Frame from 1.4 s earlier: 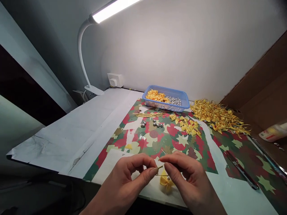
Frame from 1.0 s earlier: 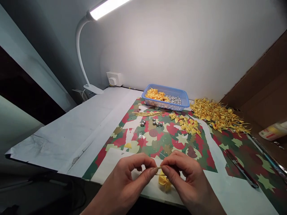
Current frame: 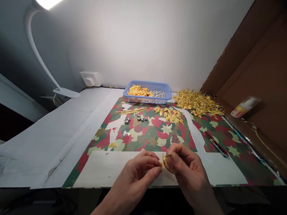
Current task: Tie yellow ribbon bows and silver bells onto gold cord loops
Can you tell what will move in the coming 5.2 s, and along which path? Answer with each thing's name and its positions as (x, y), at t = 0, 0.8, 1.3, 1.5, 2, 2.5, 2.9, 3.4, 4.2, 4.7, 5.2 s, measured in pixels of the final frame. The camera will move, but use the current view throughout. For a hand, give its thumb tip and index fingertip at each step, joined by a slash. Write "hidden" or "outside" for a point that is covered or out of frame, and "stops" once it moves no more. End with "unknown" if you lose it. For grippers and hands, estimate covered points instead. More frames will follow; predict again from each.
yellow ribbon bow with silver bell and gold cord loop: (165, 161) (168, 161) (164, 157) (158, 156) (156, 163) (155, 166) (156, 164) (152, 167) (153, 165) (151, 168) (152, 165)
left hand: (162, 166)/(164, 174) (171, 162)/(166, 158) (164, 155)/(163, 155) (157, 151)/(159, 153) (153, 165)/(157, 167) (156, 167)/(158, 168) (158, 168)/(157, 168) (155, 164)/(157, 168) (157, 168)/(156, 168) (151, 165)/(154, 174) (156, 168)/(153, 166)
right hand: (172, 152)/(171, 163) (179, 139)/(176, 145) (179, 143)/(178, 155) (172, 156)/(169, 170) (164, 165)/(156, 174) (165, 167)/(159, 175) (166, 166)/(159, 174) (164, 167)/(157, 176) (164, 166)/(155, 173) (161, 167)/(154, 176) (161, 166)/(155, 176)

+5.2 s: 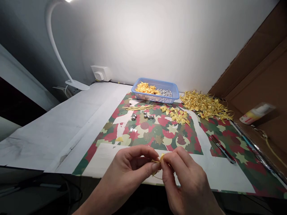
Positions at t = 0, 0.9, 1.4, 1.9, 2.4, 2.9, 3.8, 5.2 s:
yellow ribbon bow with silver bell and gold cord loop: (160, 161) (158, 156) (156, 156) (152, 149) (153, 154) (153, 154) (154, 159) (154, 162)
left hand: (164, 164)/(161, 162) (160, 158)/(151, 154) (157, 156)/(148, 151) (151, 150)/(144, 149) (153, 156)/(145, 154) (155, 156)/(145, 150) (156, 160)/(147, 158) (154, 161)/(148, 160)
right hand: (169, 163)/(162, 172) (141, 190)/(137, 208) (169, 170)/(161, 164) (170, 172)/(164, 174) (164, 172)/(157, 167) (168, 169)/(160, 163) (170, 169)/(161, 165) (170, 170)/(157, 163)

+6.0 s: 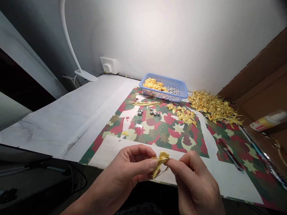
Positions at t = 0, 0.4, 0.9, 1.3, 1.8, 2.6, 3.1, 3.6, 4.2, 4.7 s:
yellow ribbon bow with silver bell and gold cord loop: (161, 161) (161, 161) (161, 163) (161, 163) (162, 164) (164, 165) (163, 162) (165, 170) (167, 174) (165, 169)
left hand: (161, 160)/(154, 159) (162, 161)/(155, 159) (164, 163)/(156, 161) (163, 162)/(156, 159) (165, 164)/(157, 163) (167, 162)/(157, 162) (165, 161)/(159, 162) (168, 168)/(161, 168) (172, 172)/(164, 169) (165, 166)/(149, 158)
right hand: (178, 168)/(166, 165) (180, 167)/(164, 162) (176, 169)/(164, 168) (179, 169)/(162, 161) (179, 167)/(164, 164) (178, 169)/(161, 169) (180, 162)/(174, 152) (170, 152)/(166, 162) (170, 132)/(169, 137) (186, 124)/(186, 127)

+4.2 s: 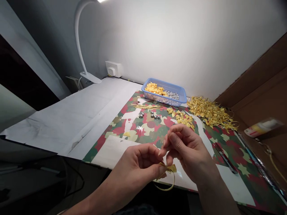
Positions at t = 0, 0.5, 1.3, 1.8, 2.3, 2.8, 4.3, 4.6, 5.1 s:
yellow ribbon bow with silver bell and gold cord loop: (167, 171) (165, 166) (163, 164) (160, 162) (159, 160) (161, 160) (164, 164) stops
left hand: (172, 169)/(165, 166) (165, 164)/(151, 156) (164, 165)/(163, 167) (162, 162)/(161, 164) (160, 161)/(159, 160) (162, 161)/(161, 158) (166, 166)/(163, 166) (167, 164)/(166, 166) (168, 165)/(166, 167)
right hand: (170, 132)/(169, 137) (185, 126)/(185, 128) (177, 143)/(178, 134) (174, 172)/(166, 175) unknown

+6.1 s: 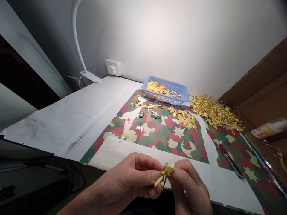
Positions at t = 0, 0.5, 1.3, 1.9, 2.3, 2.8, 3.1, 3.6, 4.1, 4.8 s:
yellow ribbon bow with silver bell and gold cord loop: (165, 172) (165, 172) (165, 173) (165, 172) (165, 172) (165, 172) (161, 165) (154, 171) (162, 181) (163, 169)
left hand: (166, 173)/(163, 173) (164, 173)/(162, 173) (166, 173)/(165, 174) (165, 174)/(164, 175) (167, 172)/(165, 174) (166, 174)/(163, 175) (165, 166)/(163, 167) (159, 169)/(161, 171) (167, 181)/(160, 182) (159, 166)/(163, 169)
right hand: (172, 174)/(161, 177) (176, 177)/(164, 174) (171, 174)/(168, 184) (172, 175)/(166, 183) (175, 176)/(163, 178) (173, 175)/(162, 175) (177, 170)/(176, 160) (164, 167)/(155, 173) (187, 138)/(184, 143) (174, 174)/(169, 183)

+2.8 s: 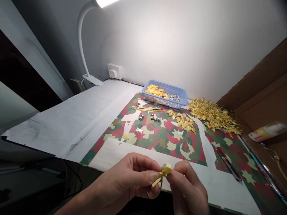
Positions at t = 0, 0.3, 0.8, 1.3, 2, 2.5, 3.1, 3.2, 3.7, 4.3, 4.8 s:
yellow ribbon bow with silver bell and gold cord loop: (164, 173) (160, 166) (154, 172) (161, 181) (162, 170) (165, 168) (160, 162) (160, 161) (161, 161) (162, 166) (166, 161)
left hand: (165, 175)/(162, 175) (164, 166)/(162, 167) (158, 170)/(160, 172) (166, 181)/(159, 182) (159, 167)/(162, 170) (167, 167)/(167, 172) (166, 160)/(163, 167) (165, 161)/(164, 167) (166, 163)/(163, 171) (165, 166)/(163, 171) (158, 160)/(154, 173)
right hand: (171, 177)/(161, 176) (175, 171)/(174, 161) (163, 168)/(154, 174) (185, 139)/(181, 144) (172, 175)/(167, 183) (171, 168)/(169, 187) (170, 165)/(165, 168) (171, 165)/(165, 166) (171, 167)/(166, 170) (168, 166)/(165, 173) (174, 166)/(171, 175)

